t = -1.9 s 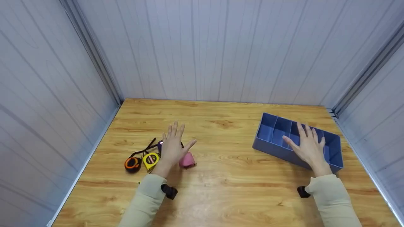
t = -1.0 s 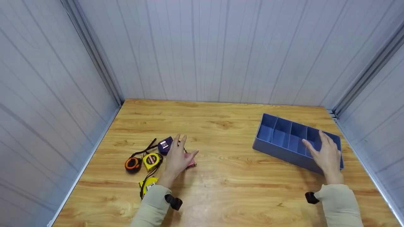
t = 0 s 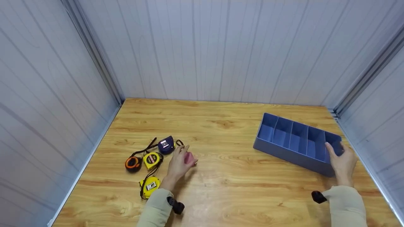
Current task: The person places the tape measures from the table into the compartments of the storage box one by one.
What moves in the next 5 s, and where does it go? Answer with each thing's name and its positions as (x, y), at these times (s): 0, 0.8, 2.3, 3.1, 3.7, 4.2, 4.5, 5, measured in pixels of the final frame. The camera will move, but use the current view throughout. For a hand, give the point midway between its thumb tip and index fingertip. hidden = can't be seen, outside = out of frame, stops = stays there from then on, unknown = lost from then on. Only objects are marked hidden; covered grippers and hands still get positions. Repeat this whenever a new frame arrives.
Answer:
blue storage box with compartments: (299, 144) (299, 144) (298, 144) (288, 143) (278, 142) (270, 141) (266, 140) (259, 140)
right hand: (333, 141) (340, 151) (340, 159) (329, 156) (320, 154) (311, 151) (306, 150) (299, 148)

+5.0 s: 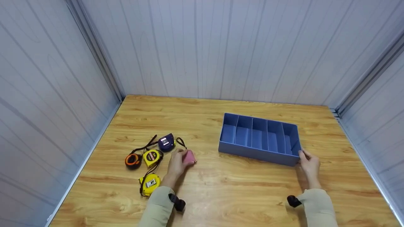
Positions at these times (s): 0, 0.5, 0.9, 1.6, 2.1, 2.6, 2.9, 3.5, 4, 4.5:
blue storage box with compartments: (259, 139) (252, 138) (248, 138) (241, 139) (238, 140) stops
right hand: (299, 147) (291, 146) (287, 145) (279, 145) stops

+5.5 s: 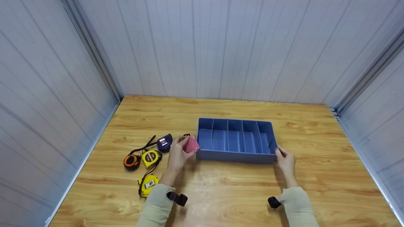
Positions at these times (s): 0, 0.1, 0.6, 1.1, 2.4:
pink tape measure: (191, 145) (192, 144) (196, 138) (200, 134) (204, 133)
left hand: (190, 142) (191, 140) (194, 136) (198, 132) (203, 131)

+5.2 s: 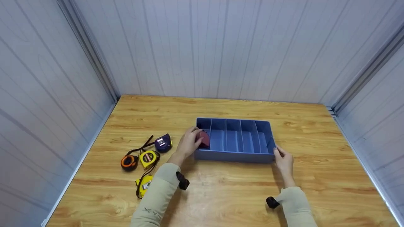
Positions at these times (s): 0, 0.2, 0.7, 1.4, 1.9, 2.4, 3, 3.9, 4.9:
dark blue tape measure: (163, 143) (163, 143) (163, 143) (163, 143) (163, 143) (163, 143) (166, 142) (166, 142) (170, 139)
left hand: (200, 133) (198, 132) (191, 132) (179, 133) (173, 136) (169, 138) (168, 139) (168, 139) (172, 135)

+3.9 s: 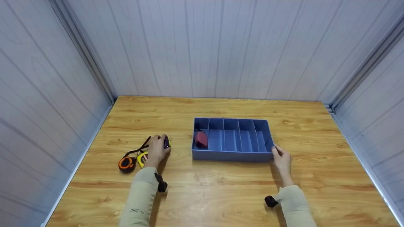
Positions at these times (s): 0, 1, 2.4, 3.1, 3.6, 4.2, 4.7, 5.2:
dark blue tape measure: (163, 143) (167, 139) (181, 139) (193, 139) (200, 138) (207, 136) (211, 133) (214, 130)
left hand: (166, 139) (169, 136) (183, 136) (194, 136) (201, 135) (208, 133) (212, 130) (215, 128)

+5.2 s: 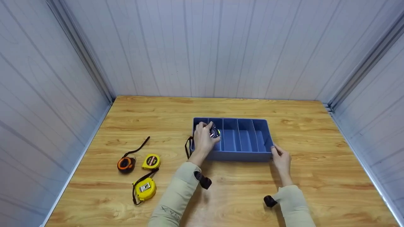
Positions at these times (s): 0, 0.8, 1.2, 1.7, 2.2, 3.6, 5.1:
dark blue tape measure: (213, 131) (216, 129) (217, 130) (217, 132) (217, 136) (216, 140) (215, 140)
left hand: (214, 128) (217, 127) (218, 127) (218, 129) (219, 131) (217, 132) (204, 135)

